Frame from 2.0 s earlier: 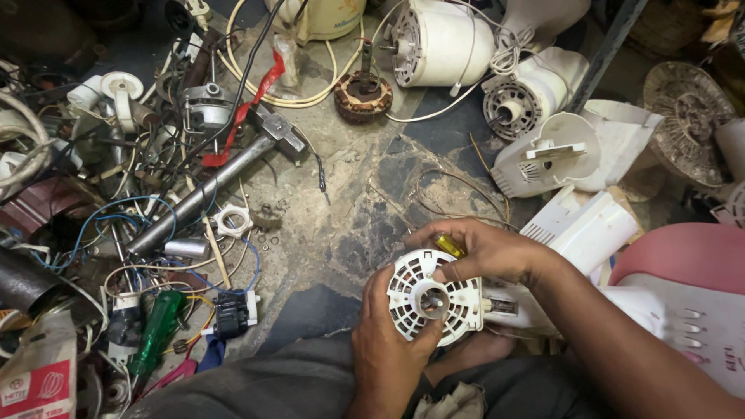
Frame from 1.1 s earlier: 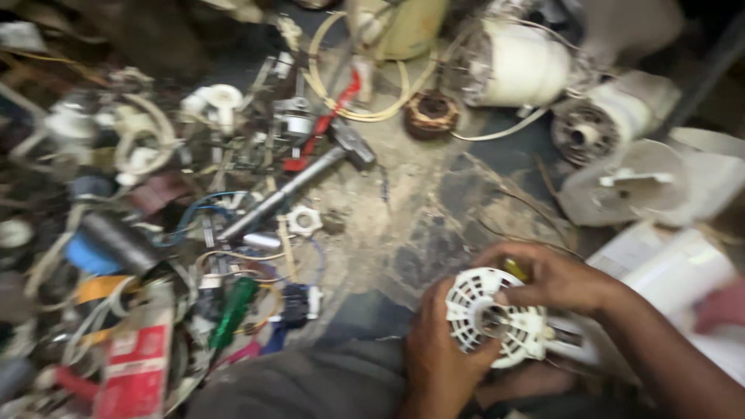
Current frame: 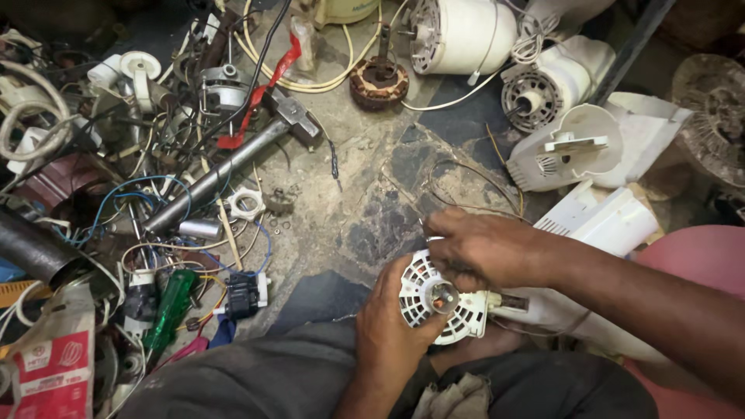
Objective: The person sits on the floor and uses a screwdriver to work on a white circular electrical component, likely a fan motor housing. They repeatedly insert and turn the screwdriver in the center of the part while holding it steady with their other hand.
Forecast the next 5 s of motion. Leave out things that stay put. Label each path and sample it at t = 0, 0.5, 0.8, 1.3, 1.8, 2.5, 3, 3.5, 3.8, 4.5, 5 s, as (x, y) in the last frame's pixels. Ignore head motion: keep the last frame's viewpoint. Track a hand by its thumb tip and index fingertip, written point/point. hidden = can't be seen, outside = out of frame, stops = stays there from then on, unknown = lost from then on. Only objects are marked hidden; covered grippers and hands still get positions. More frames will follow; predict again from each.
white round slotted motor cover: (442, 298) (445, 299) (443, 298) (437, 293) (435, 295) (435, 292) (433, 289) (461, 308) (261, 212) (322, 191) (327, 189)
yellow-handled screwdriver: hidden hidden hidden (519, 191) (542, 301) (534, 312) (523, 282) (518, 276) (515, 272) (510, 266) (513, 265)
white table fan with pink base: (623, 326) (626, 321) (628, 324) (614, 316) (627, 325) (630, 329) (624, 326) (626, 326) (622, 322) (631, 319) (639, 321)
left hand: (450, 308)/(410, 255) (446, 317)/(409, 254) (445, 317)/(409, 253) (440, 313)/(400, 254) (439, 313)/(401, 257) (439, 311)/(400, 252) (439, 304)/(396, 251) (458, 321)/(398, 263) (307, 250)/(318, 242) (416, 279)/(413, 273) (335, 213)/(320, 228)
right hand: (460, 279)/(443, 262) (456, 283)/(450, 269) (453, 282)/(446, 265) (523, 225)/(525, 219) (555, 277)/(561, 261) (519, 263)/(515, 255) (497, 267)/(495, 259) (489, 275)/(484, 267) (485, 264)/(484, 265) stops

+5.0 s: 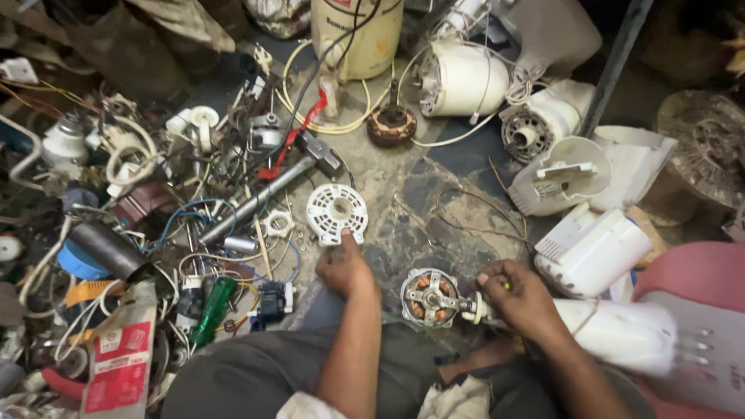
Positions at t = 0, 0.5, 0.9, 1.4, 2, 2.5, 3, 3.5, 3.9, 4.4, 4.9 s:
white round slotted motor cover: (336, 213) (391, 206) (394, 256) (444, 304) (435, 302) (423, 300) (424, 301) (423, 303) (422, 309) (416, 308) (415, 308)
white table fan with pink base: (623, 335) (636, 337) (632, 337) (633, 337) (624, 334) (611, 334) (611, 334) (605, 334) (617, 336) (609, 332) (608, 331)
left hand: (345, 236)/(332, 249) (360, 243)/(361, 227) (371, 299)/(378, 257) (459, 349)/(445, 331) (396, 300)/(399, 294) stops
right hand: (481, 281)/(480, 280) (487, 278)/(487, 278) (486, 279)/(486, 279) (485, 281)/(486, 281) (482, 280)/(482, 279) (478, 277)/(479, 276) (477, 277)/(477, 277) (478, 270)/(478, 269) (402, 299)/(400, 294) (405, 300)/(397, 294) (404, 300)/(407, 271)

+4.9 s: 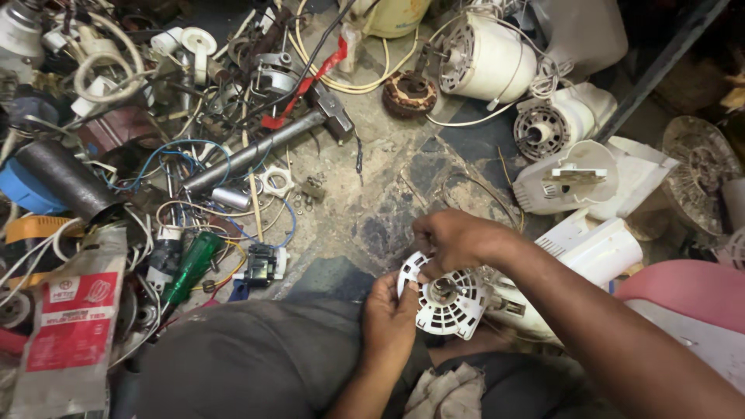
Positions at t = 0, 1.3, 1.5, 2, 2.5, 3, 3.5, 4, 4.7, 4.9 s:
yellow-handled screwdriver: hidden (456, 282) (451, 284) (445, 280) (440, 279) hidden hidden hidden (447, 273) (442, 277)
white table fan with pink base: (629, 334) (619, 341) (617, 342) (617, 342) (618, 338) (608, 331) stops
right hand: (425, 281)/(430, 252) (475, 288)/(477, 274) (467, 293)/(468, 281) (471, 302)/(465, 288) (438, 298)/(455, 280) (449, 311)/(425, 271) (445, 302)/(434, 272) (435, 295)/(440, 259) (443, 287)/(442, 247) (450, 294)/(449, 255)

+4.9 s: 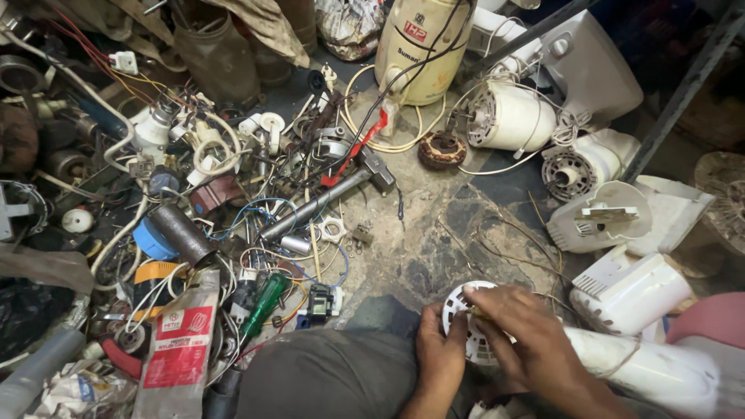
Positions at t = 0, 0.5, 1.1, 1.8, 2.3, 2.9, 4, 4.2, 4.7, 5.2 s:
white round slotted motor cover: (480, 322) (483, 322) (481, 320) (480, 320) (481, 322) (479, 320) (501, 325) (506, 326) (502, 311) (575, 300)
yellow-handled screwdriver: (475, 311) hidden hidden (477, 312) (485, 311) (481, 313) (552, 314) (572, 324) (557, 386) (614, 349)
white table fan with pink base: (652, 372) (657, 370) (653, 371) (655, 373) (650, 374) (646, 371) (684, 366) stops
left hand: (461, 314)/(455, 308) (465, 313)/(459, 308) (458, 310)/(457, 306) (446, 309)/(452, 308) (447, 312)/(455, 309) (447, 311)/(456, 303) (459, 300)/(461, 283) (440, 294)/(458, 285) (412, 293)/(447, 275) (435, 308)/(467, 274)
right hand: (484, 328)/(478, 290) (476, 323)/(468, 282) (471, 326)/(459, 291) (483, 323)/(475, 288) (489, 327)/(483, 290) (484, 329)/(480, 289) (531, 315)/(521, 302) (545, 325)/(541, 303) (531, 371)/(544, 355) (583, 330)/(598, 326)

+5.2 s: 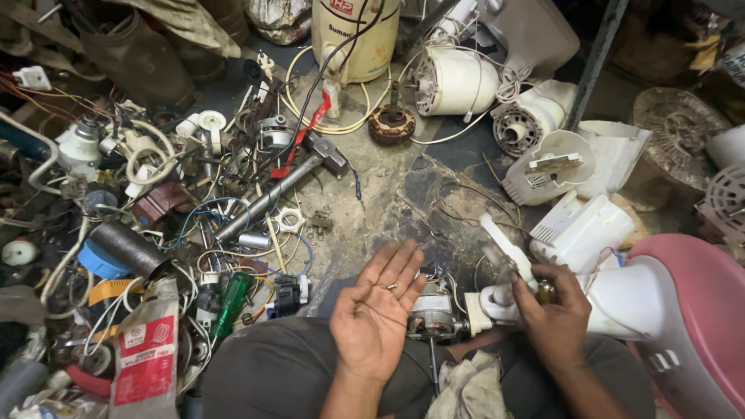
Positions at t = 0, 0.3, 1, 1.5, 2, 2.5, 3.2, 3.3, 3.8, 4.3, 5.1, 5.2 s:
white round slotted motor cover: (508, 251) (503, 249) (487, 245) (495, 245) (487, 252) (481, 255) (485, 257) (487, 256) (485, 254) (484, 251) (482, 256) (484, 257)
yellow-handled screwdriver: (545, 291) (539, 287) (527, 273) (540, 264) (533, 271) (525, 274) (529, 276) (532, 277) (530, 274) (529, 270) (527, 275) (529, 277)
steel hammer: (287, 183) (287, 183) (287, 183) (287, 183) (287, 183) (281, 178) (298, 108) (295, 105) (260, 99) stops
white star-shaped plastic nut: (290, 220) (290, 220) (290, 220) (287, 216) (291, 239) (294, 262) stops
blue wire: (209, 209) (209, 209) (209, 209) (209, 209) (209, 209) (209, 209) hidden hidden hidden (214, 140) (196, 161) (199, 157)
small metal screws: (390, 286) (395, 286) (373, 310) (362, 320) (362, 320) (362, 320) (362, 320) (362, 320) (362, 320) hidden hidden hidden
left hand: (362, 282)/(393, 244) (392, 288)/(404, 248) (374, 299)/(371, 299) (288, 232)/(286, 228) (261, 272)/(241, 256) (226, 224)/(213, 216) (292, 90)/(290, 71) (275, 86)/(265, 64) (269, 127)/(269, 116) (214, 188)/(216, 157) (226, 229)/(223, 191) (220, 219)/(214, 181)
right hand: (516, 279)/(530, 272) (514, 276)/(527, 270) (507, 265)/(519, 256) (521, 257)/(520, 256) (513, 265)/(518, 261) (505, 269)/(513, 264) (507, 272)/(515, 266) (509, 271)/(516, 268) (508, 270)/(514, 263) (508, 267)/(513, 263) (505, 274)/(517, 265) (509, 271)/(521, 267)

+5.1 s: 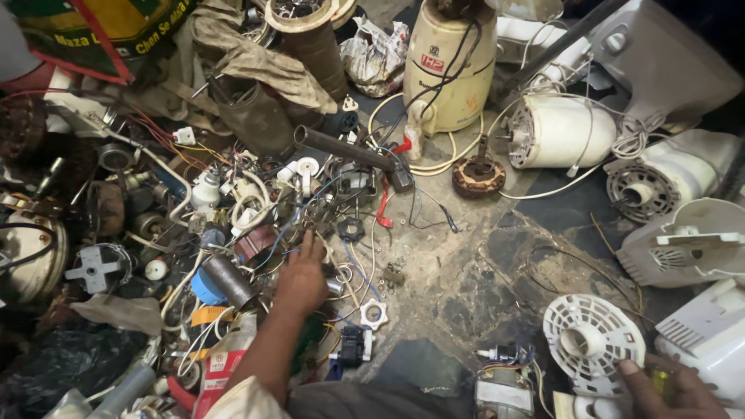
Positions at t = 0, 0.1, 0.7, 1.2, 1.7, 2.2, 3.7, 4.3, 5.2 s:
white round slotted motor cover: (594, 342) (597, 344) (594, 347) (598, 344) (606, 342) (604, 342) (608, 340) (612, 338) (577, 323)
yellow-handled screwdriver: (661, 382) (664, 384) (664, 388) (668, 382) (676, 382) (674, 381) (681, 378) (684, 373) (647, 353)
silver cylindrical capacitor: (333, 286) (333, 286) (333, 286) (335, 297) (419, 384) stops
green-handled screwdriver: (309, 338) (309, 338) (309, 338) (309, 338) (309, 338) hidden (339, 366) (349, 366) (339, 366)
black cylindrical part with white cap: hidden hidden hidden hidden (282, 347) (282, 347) (282, 347) (327, 330) (324, 352)
left hand: (314, 278)/(316, 242) (311, 268)/(310, 233) (303, 274)/(314, 247) (330, 316)/(315, 285) (343, 372)/(350, 355) (305, 311)/(299, 288) (328, 377)/(332, 347) (347, 383)/(347, 351) (278, 339)/(281, 338)
right hand: (627, 375)/(645, 365) (632, 370)/(652, 368) (630, 372)/(649, 370) (636, 371)/(637, 369) (639, 366)/(639, 359) (640, 371)/(661, 375) (642, 363)/(661, 365) (629, 358)/(639, 357) (608, 340)/(620, 337)

